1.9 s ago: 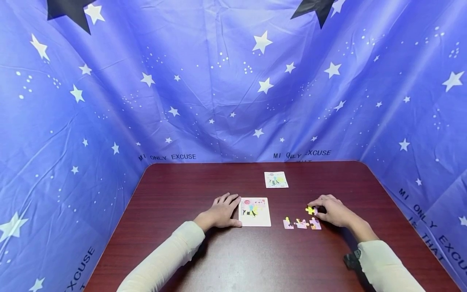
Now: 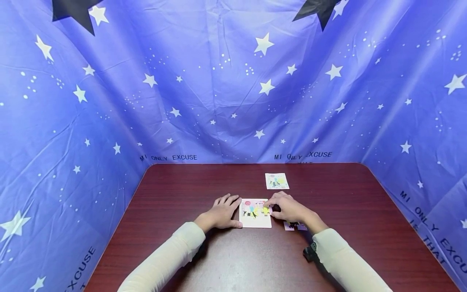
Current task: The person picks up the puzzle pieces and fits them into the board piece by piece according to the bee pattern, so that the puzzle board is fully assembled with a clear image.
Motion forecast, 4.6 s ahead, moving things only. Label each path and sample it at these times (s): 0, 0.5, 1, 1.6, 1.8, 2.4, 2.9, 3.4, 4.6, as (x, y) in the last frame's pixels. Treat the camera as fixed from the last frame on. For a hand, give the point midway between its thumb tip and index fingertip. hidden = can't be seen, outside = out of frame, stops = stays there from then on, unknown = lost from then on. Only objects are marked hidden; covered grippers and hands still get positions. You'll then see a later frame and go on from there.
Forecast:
right hand: (271, 212) (266, 213) (265, 213) (265, 213) (266, 212) (275, 213) (285, 218) (292, 225) (291, 225)

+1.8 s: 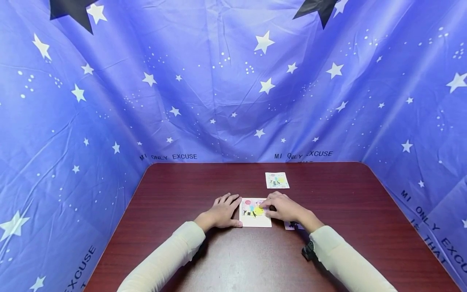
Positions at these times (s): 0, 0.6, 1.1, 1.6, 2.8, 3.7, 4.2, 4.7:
pink corner puzzle piece with yellow tab: (289, 225) (289, 225) (289, 225) (289, 225) (286, 223) (263, 219) (251, 220) (248, 220)
right hand: (267, 212) (275, 213) (285, 217) (292, 225) (291, 224) (267, 220) (255, 220) (251, 221)

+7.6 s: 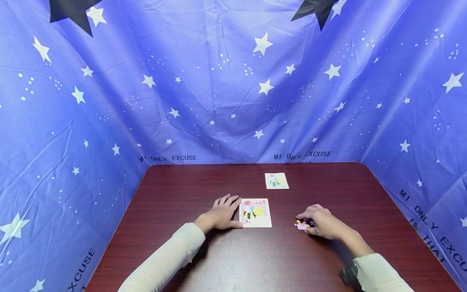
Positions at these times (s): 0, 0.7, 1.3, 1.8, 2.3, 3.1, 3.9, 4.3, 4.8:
pink edge puzzle piece: (301, 225) (301, 225) (288, 221) (276, 220) (262, 219) (256, 221) stops
right hand: (305, 226) (304, 226) (291, 222) (278, 221) (264, 221) (257, 221) (255, 220) (255, 222) (257, 224)

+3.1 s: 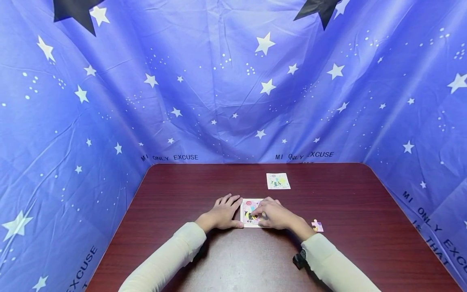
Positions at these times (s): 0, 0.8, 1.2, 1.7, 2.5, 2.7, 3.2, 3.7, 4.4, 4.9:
right hand: (259, 221) (256, 220) (256, 222) (259, 224) (280, 217) (288, 217) (306, 220) (316, 223) stops

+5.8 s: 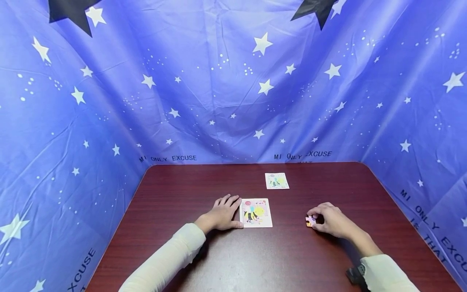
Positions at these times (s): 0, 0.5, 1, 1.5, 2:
pink and orange corner puzzle piece: (311, 221) (295, 218) (276, 219) (264, 219) (264, 220)
right hand: (314, 222) (298, 219) (278, 220) (269, 221) (268, 221)

